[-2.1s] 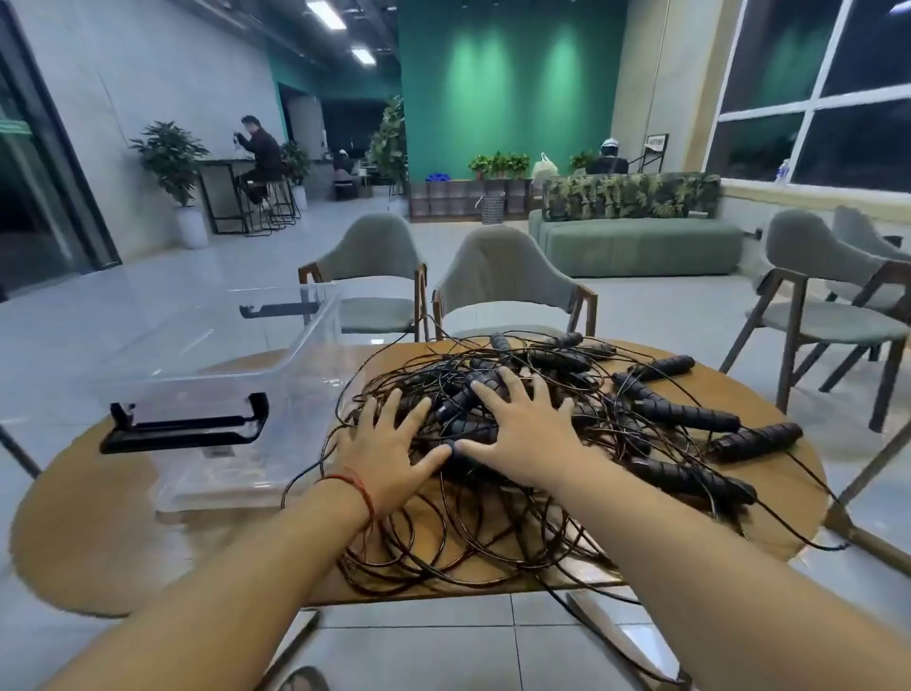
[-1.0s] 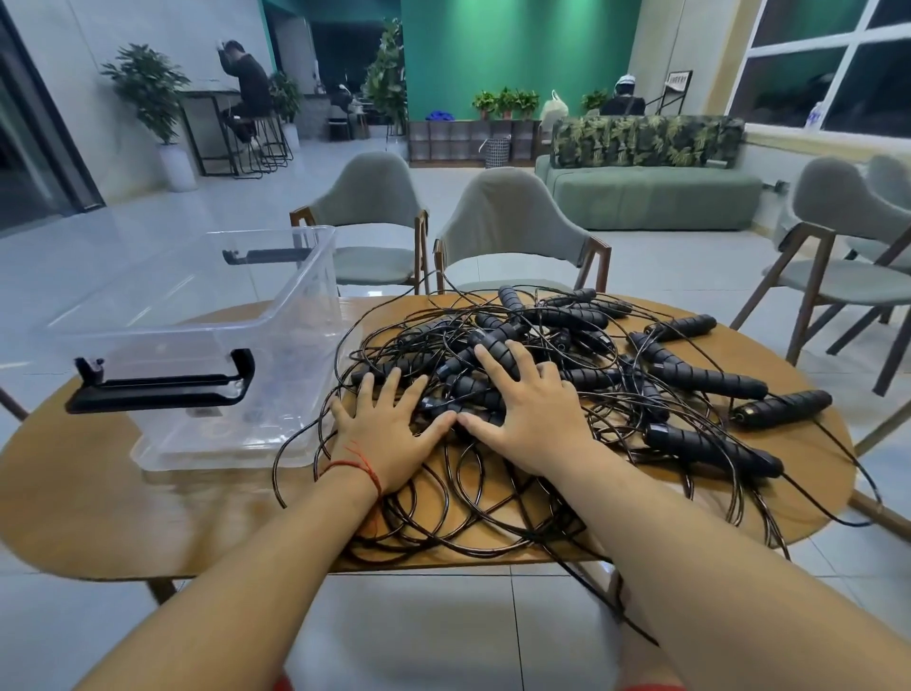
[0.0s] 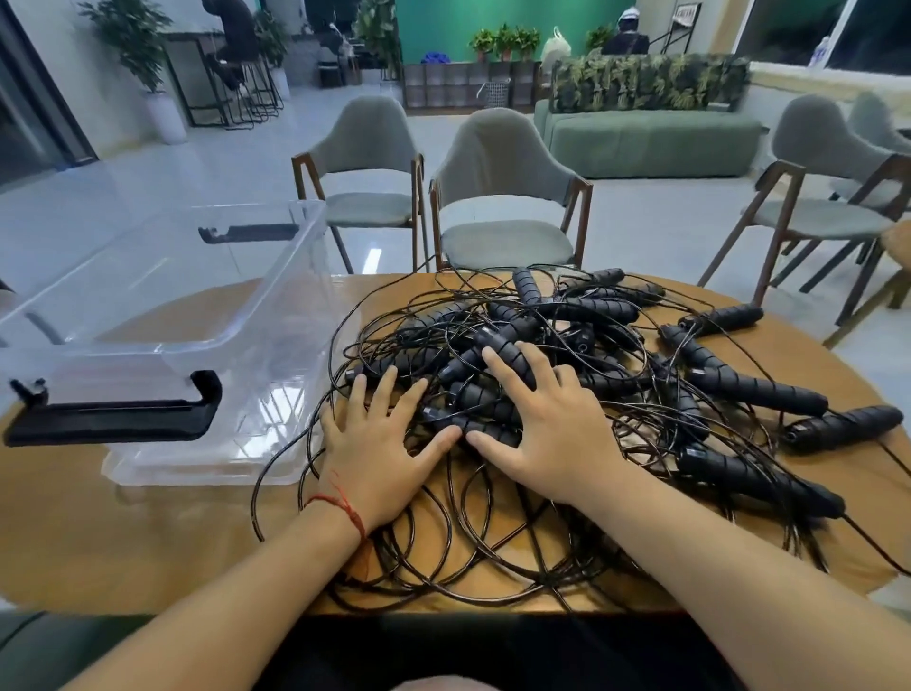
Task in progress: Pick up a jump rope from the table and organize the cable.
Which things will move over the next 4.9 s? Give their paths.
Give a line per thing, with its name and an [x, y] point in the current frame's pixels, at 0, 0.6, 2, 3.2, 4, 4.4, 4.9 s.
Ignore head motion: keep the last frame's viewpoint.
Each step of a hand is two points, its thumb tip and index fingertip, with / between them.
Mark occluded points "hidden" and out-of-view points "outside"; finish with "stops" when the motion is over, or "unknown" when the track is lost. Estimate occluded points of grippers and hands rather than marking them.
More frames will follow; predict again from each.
black jump rope with foam handles: hidden hidden hidden hidden [573, 352] [537, 366] [493, 241]
left hand: [452, 426]/[421, 374] [446, 426]/[419, 376] [361, 364]/[373, 344] [485, 402]/[500, 365] unknown
right hand: [474, 431]/[494, 346] [480, 413]/[493, 347] [482, 352]/[484, 325] [578, 333]/[551, 317] [462, 363]/[449, 352] [492, 326]/[467, 294] [472, 341]/[463, 273]

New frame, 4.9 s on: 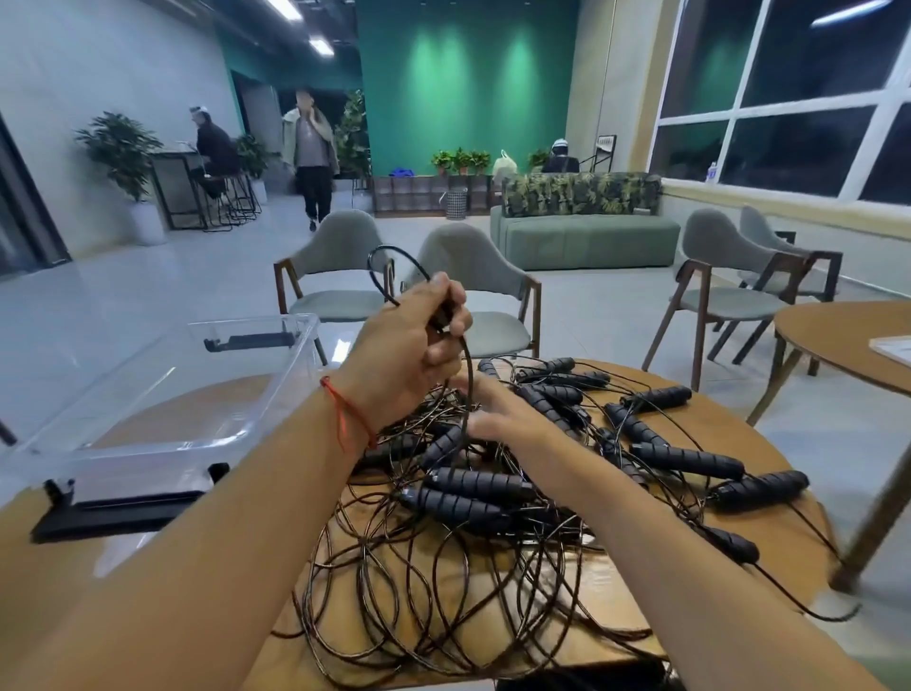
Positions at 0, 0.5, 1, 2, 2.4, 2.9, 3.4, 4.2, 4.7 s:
black jump rope with foam handles: [455, 356] [424, 318] [446, 331] [482, 392] [445, 306] [391, 197] [329, 146] [456, 288] [383, 189]
left hand: [443, 280]/[463, 301] [382, 198]/[402, 208] [418, 222]/[417, 236] [479, 431]/[461, 440] [469, 302]/[462, 323] [418, 157]/[420, 193] [346, 106]/[343, 125] [495, 313]/[488, 288] [424, 181]/[411, 176]
right hand: [443, 430]/[434, 376] [392, 446]/[389, 403] [449, 326]/[441, 372] [628, 210]/[601, 222] [478, 366]/[456, 346] [467, 411]/[469, 418] [536, 330]/[548, 339] [490, 246]/[473, 272] [427, 368]/[447, 307]

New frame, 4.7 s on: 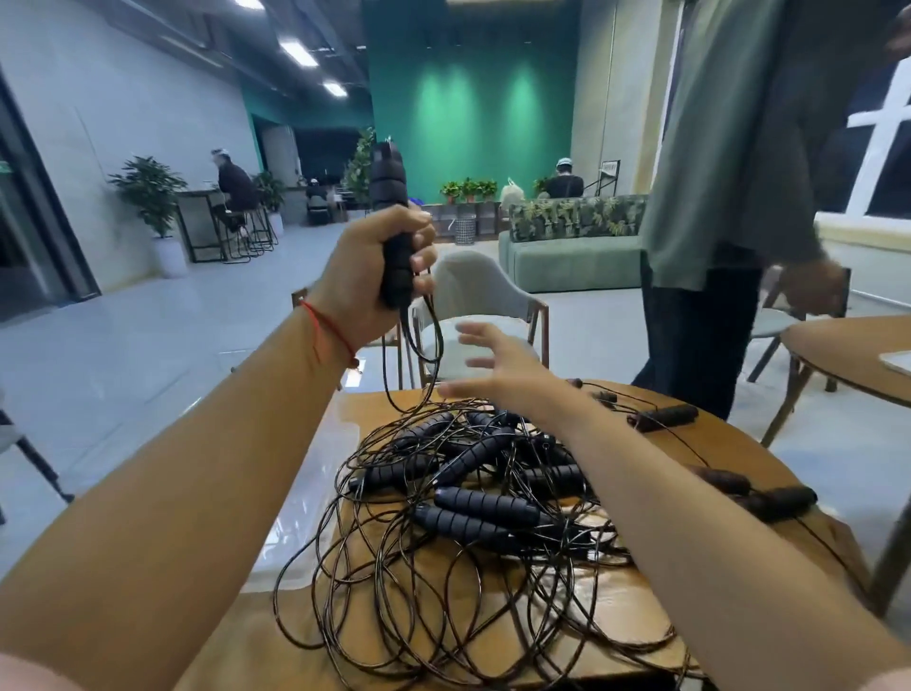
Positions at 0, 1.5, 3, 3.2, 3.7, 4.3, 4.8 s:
black jump rope with foam handles: [396, 235] [375, 329] [463, 316] [463, 336] [459, 305] [491, 334] [491, 373]
left hand: [431, 227]/[420, 223] [405, 331]/[397, 338] [434, 285]/[419, 289] [410, 306]/[408, 314] [394, 247]/[394, 263] [481, 296]/[477, 324] [450, 311]/[469, 346]
right hand: [437, 391]/[455, 334] [422, 191]/[414, 214] [480, 296]/[476, 310] [482, 313]/[477, 326] [521, 265]/[509, 278] [461, 277]/[461, 307] [460, 334]/[456, 338]

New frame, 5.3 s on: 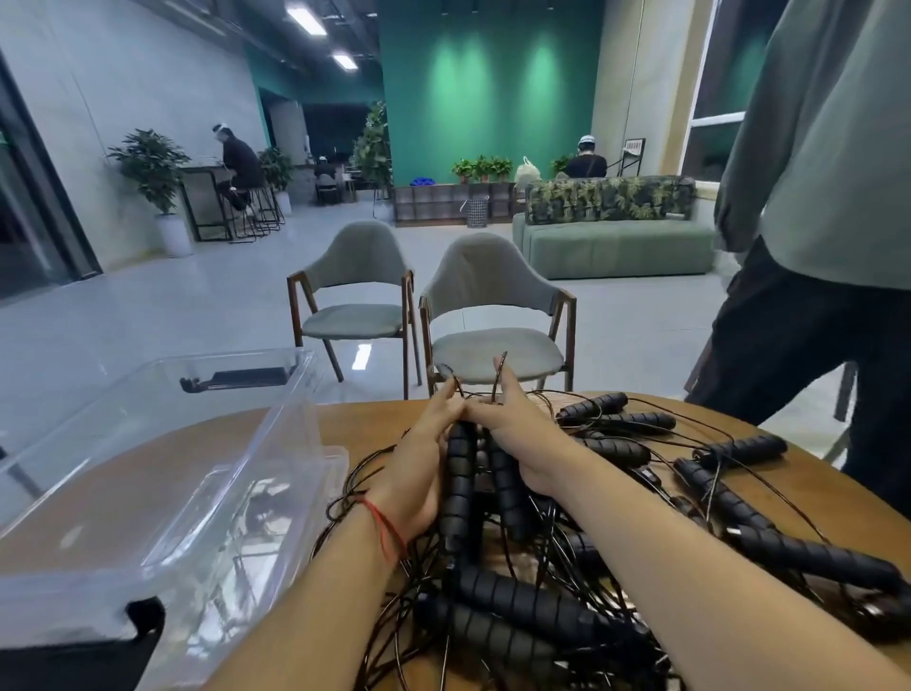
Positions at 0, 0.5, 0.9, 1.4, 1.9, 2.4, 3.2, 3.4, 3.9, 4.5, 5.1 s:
black jump rope with foam handles: [481, 477] [456, 474] [454, 481] [462, 453] [462, 434] [462, 432] [457, 435] [467, 424] [464, 421] [446, 409] [438, 403]
left hand: [463, 397]/[470, 377] [483, 470]/[448, 400] [470, 492]/[447, 410] [490, 487]/[439, 394] [476, 476]/[417, 412] [465, 467]/[428, 417] [463, 472]/[431, 416] [395, 423]/[421, 460] [412, 429]/[414, 435] [441, 447]/[424, 398] [454, 426]/[436, 409]
right hand: [448, 403]/[490, 352] [463, 393]/[439, 390] [440, 404]/[430, 413] [478, 384]/[474, 400] [517, 375]/[504, 380] [518, 376]/[506, 383] [491, 387]/[490, 389] [503, 380]/[503, 382] [502, 379]/[504, 380] [503, 363]/[509, 405] [481, 385]/[470, 375]

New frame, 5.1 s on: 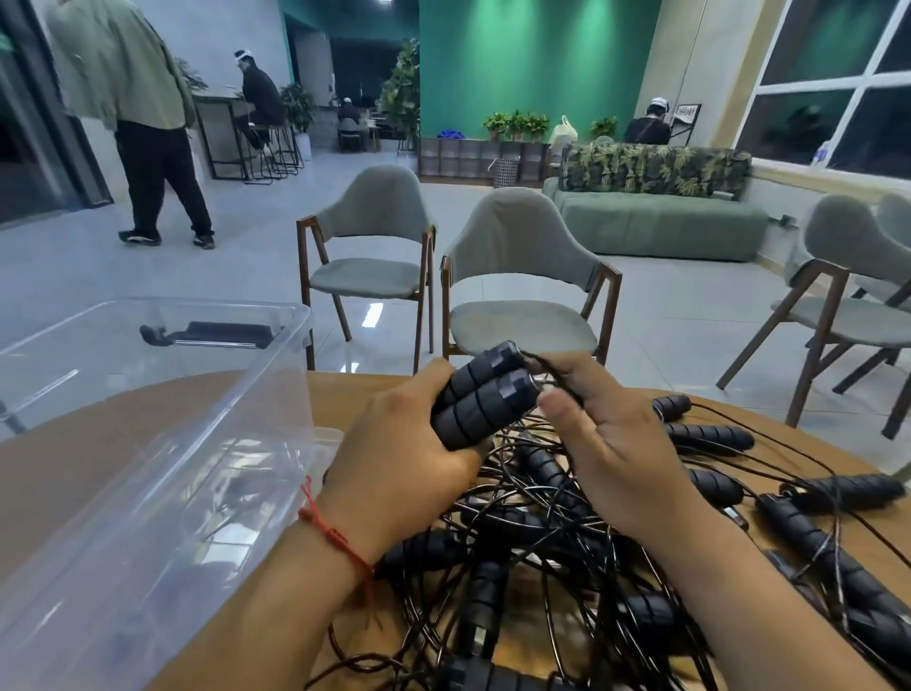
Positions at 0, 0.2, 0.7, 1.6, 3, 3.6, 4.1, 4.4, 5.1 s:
black jump rope with foam handles: [473, 403] [430, 354] [407, 374] [441, 400] [543, 431] [460, 389] [438, 383] [453, 399] [536, 475]
left hand: [490, 436]/[469, 410] [496, 370]/[480, 373] [452, 339]/[471, 361] [433, 372]/[435, 381] [501, 425]/[536, 405] [413, 387]/[446, 371] [383, 386]/[409, 375] [431, 378]/[437, 387] [528, 482]/[531, 481]
right hand: [545, 388]/[521, 367] [577, 361]/[559, 403] [483, 428]/[478, 459] [599, 373]/[607, 386] [558, 455]/[555, 451] [485, 447]/[498, 473] [463, 478]/[505, 506] [508, 434]/[530, 454] [503, 459]/[513, 456]

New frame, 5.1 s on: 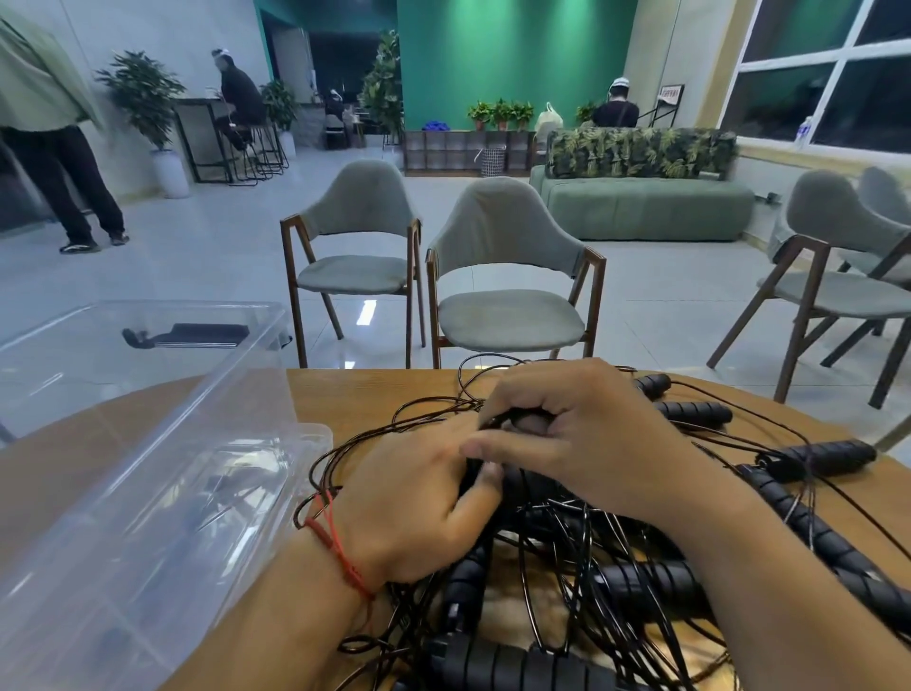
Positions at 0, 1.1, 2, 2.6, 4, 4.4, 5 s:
black jump rope with foam handles: [505, 456] [505, 415] [391, 347] [428, 388] [493, 409] [464, 392] [357, 341]
left hand: [499, 463]/[504, 462] [459, 408]/[485, 384] [354, 339]/[371, 337] [417, 372]/[411, 348] [479, 411]/[484, 387] [428, 389]/[447, 377] [317, 327]/[353, 315]
right hand: [470, 441]/[482, 438] [524, 424]/[520, 441] [471, 394]/[477, 411] [502, 372]/[508, 385] [523, 406]/[521, 422] [477, 405]/[483, 449] [493, 401]/[509, 418]

